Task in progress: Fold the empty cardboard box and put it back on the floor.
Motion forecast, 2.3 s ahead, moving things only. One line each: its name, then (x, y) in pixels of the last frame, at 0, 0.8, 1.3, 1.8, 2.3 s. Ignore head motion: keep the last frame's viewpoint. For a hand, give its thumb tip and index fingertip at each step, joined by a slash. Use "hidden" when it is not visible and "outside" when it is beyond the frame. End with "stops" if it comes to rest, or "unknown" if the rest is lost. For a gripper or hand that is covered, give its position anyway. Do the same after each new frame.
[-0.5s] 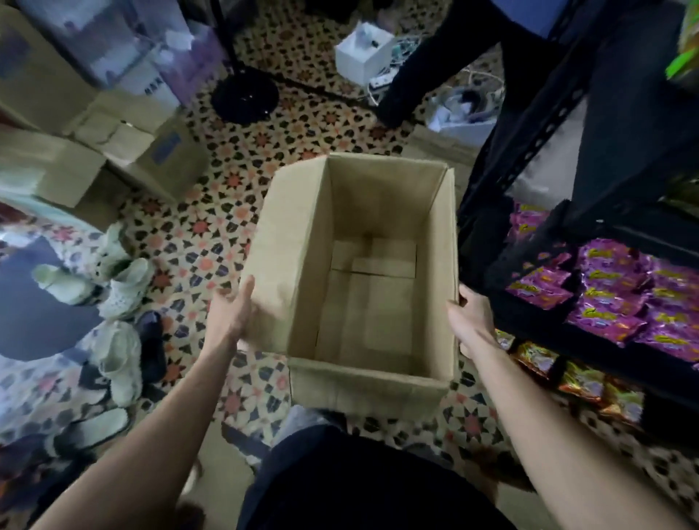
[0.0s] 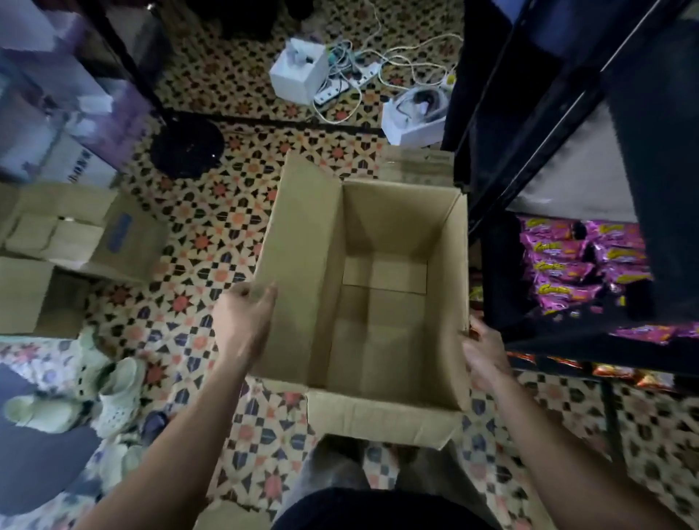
empty brown cardboard box with red handling symbols: (374, 303) (391, 304) (397, 301) (405, 288) (432, 271)
left hand: (274, 284)/(266, 295) (336, 324)/(310, 285) (343, 328)/(323, 284) (360, 322)/(347, 313) (382, 302)/(382, 293)
right hand: (452, 337)/(459, 319) (461, 332)/(497, 339) (461, 322)/(473, 321) (462, 391)/(482, 378) (481, 359)/(480, 370)

